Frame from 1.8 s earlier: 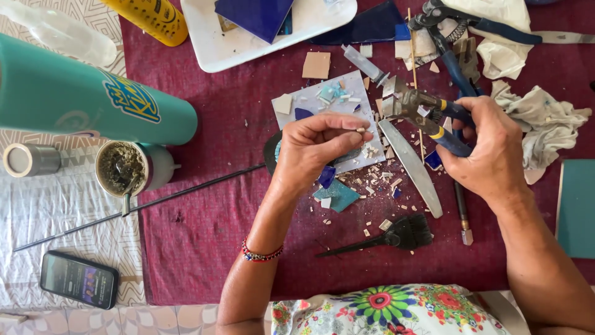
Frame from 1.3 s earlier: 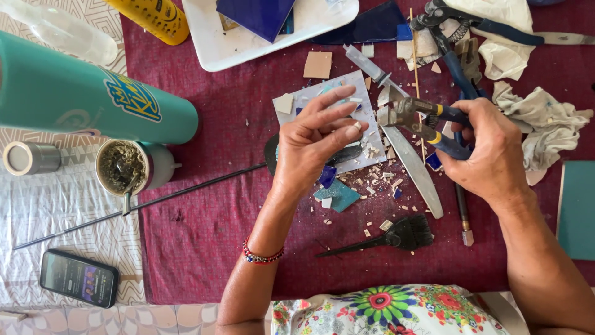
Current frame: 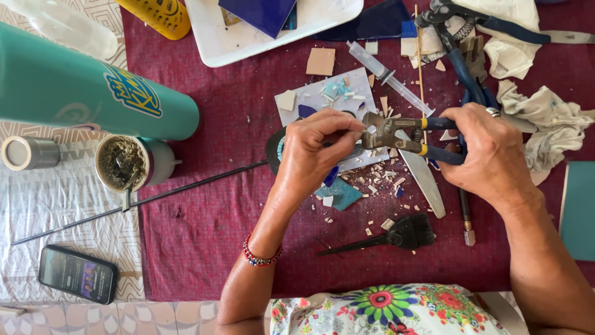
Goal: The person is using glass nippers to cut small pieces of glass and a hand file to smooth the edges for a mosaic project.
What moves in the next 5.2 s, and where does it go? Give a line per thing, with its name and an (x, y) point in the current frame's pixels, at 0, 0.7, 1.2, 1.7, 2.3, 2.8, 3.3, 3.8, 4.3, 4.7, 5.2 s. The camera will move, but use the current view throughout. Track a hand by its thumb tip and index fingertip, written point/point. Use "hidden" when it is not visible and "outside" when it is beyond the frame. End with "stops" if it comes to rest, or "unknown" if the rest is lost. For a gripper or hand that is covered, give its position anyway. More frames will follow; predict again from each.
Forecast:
tile nippers with blue and yellow handles: (414, 136) (426, 125) (427, 121) (428, 120) (429, 120) (418, 131) (419, 128) (427, 121) stops
left hand: (357, 131)/(362, 134) (363, 133)/(366, 121) (364, 158)/(359, 163) (367, 142)/(372, 140) (374, 136)/(373, 138) (362, 131)/(367, 125) (362, 131)/(367, 122) (366, 131)/(366, 123) (358, 155)/(369, 148) (357, 149)/(370, 150) (369, 150)/(364, 156)
right hand: (432, 146)/(444, 119) (445, 132)/(451, 122) (445, 130)/(453, 115) (450, 130)/(454, 116) (446, 132)/(456, 113) (437, 150)/(446, 116) (438, 147)/(451, 114) (448, 139)/(459, 108) stops

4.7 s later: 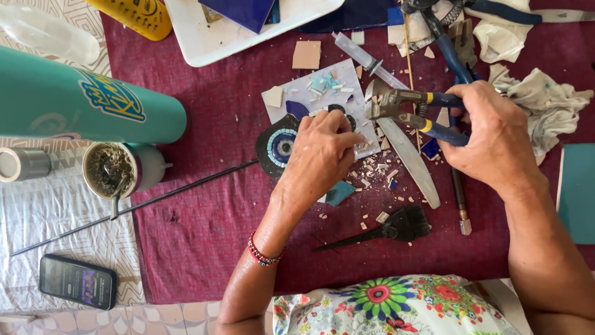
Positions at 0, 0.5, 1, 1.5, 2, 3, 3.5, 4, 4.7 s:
tile nippers with blue and yellow handles: (418, 110) (419, 109) (420, 107) (417, 113) (410, 121) (407, 125) (412, 119) (440, 93) (454, 96)
small white tile piece: hidden hidden hidden (352, 118) (348, 119) (351, 126) (354, 124) (334, 110) (321, 104)
left hand: (348, 143)/(361, 143) (361, 143)/(355, 150) (356, 141)/(352, 147) (347, 122)/(350, 114) (346, 121)/(342, 113) (346, 126)/(351, 128) (350, 126)/(347, 120) (332, 112)/(334, 108) (317, 109)/(320, 102)
right hand: (438, 125)/(453, 97) (437, 125)/(452, 95) (440, 124)/(453, 94) (437, 131)/(446, 97) (432, 139)/(438, 105) (429, 143)/(437, 110) (433, 127)/(441, 111) (429, 141)/(478, 84) (408, 135)/(452, 98)

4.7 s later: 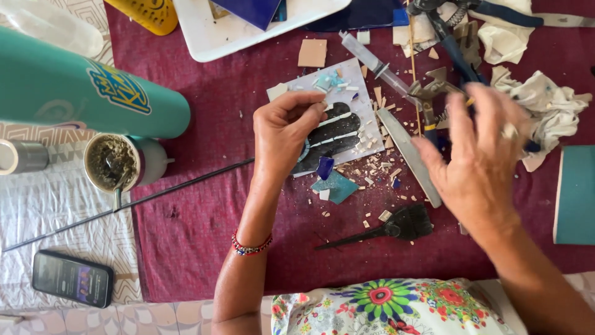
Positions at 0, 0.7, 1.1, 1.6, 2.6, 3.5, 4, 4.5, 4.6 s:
small white tile piece: (325, 100) (333, 82) (334, 92) (334, 94) (332, 101) stops
left hand: (322, 106)/(324, 98) (319, 91)/(326, 72) (308, 101)/(324, 65) (316, 103)/(323, 72) (316, 99)/(323, 76) stops
right hand: (412, 133)/(455, 96) (336, 84)/(335, 75) (339, 95)/(334, 87) (340, 96)/(334, 88) (336, 98)/(333, 93) (344, 98)/(339, 87) (373, 127)/(361, 119) (364, 124)/(365, 119) (364, 123)/(363, 117)

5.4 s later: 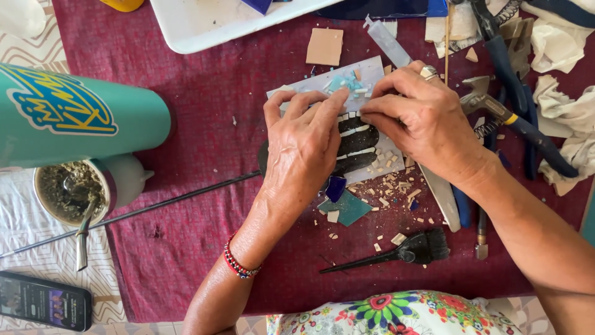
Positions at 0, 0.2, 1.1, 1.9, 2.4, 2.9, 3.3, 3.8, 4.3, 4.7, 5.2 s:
left hand: (330, 113)/(346, 92) (330, 114)/(345, 92) (327, 113)/(346, 93) (346, 127)/(375, 117) (331, 124)/(366, 114) (338, 126)/(368, 116) (334, 125)/(365, 117) (317, 130)/(361, 108) (337, 130)/(368, 119) stops
right hand: (362, 115)/(363, 104) (361, 116)/(362, 105) (374, 109)/(370, 97) (399, 158)/(397, 145) (391, 168)/(384, 160) (398, 164)/(388, 164) (399, 153)/(395, 149) (392, 167)/(389, 159) (395, 162)/(393, 155) (404, 152)/(401, 143) (398, 164)/(392, 153)

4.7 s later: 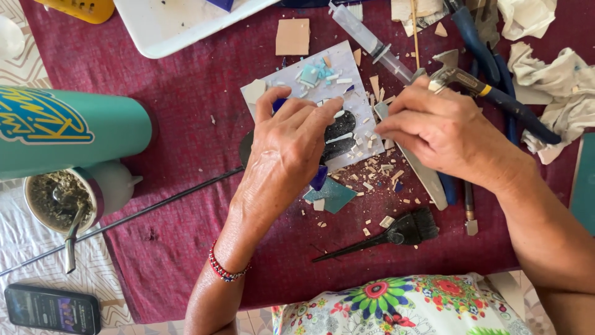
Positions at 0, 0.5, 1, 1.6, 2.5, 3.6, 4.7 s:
left hand: (309, 116)/(338, 104) (312, 119)/(340, 105) (312, 117)/(338, 104) (284, 100)/(302, 85) (294, 108)/(317, 92) (347, 136)/(354, 90) (355, 132)/(348, 100)
right hand: (380, 134)/(376, 126) (376, 147)/(368, 136) (389, 124)/(380, 122) (374, 146)/(368, 139) (374, 141)/(376, 135) (363, 130)/(371, 122) (361, 134)/(369, 122)

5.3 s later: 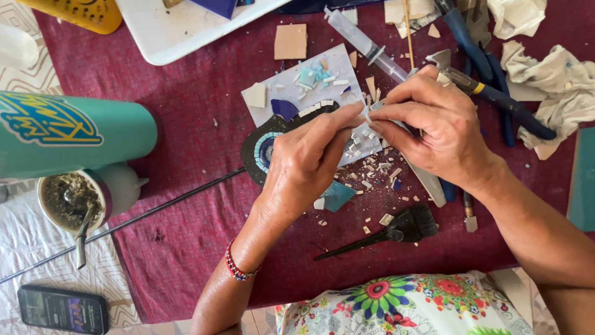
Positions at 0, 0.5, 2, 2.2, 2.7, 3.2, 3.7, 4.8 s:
tile nippers with blue and yellow handles: (474, 88) (474, 88) (465, 94) (461, 88) (452, 80) (439, 98) (437, 99) (450, 106)
small white tile piece: (366, 115) (367, 123) hidden (417, 116) (371, 92) (370, 90) (376, 96) (386, 102)
left hand: (348, 130)/(358, 109) (346, 132)/(363, 107) (439, 135)/(442, 129) (418, 125)/(419, 115) (370, 99)/(374, 89) (366, 96)/(368, 83) (371, 101)/(376, 85) (382, 107)/(387, 96)
right hand: (368, 119)/(371, 111) (384, 133)/(370, 127) (434, 167)/(511, 95) (474, 151)/(511, 99) (490, 80)/(504, 66) (470, 102)/(474, 76) (487, 106)/(477, 72) (476, 103)/(486, 90)

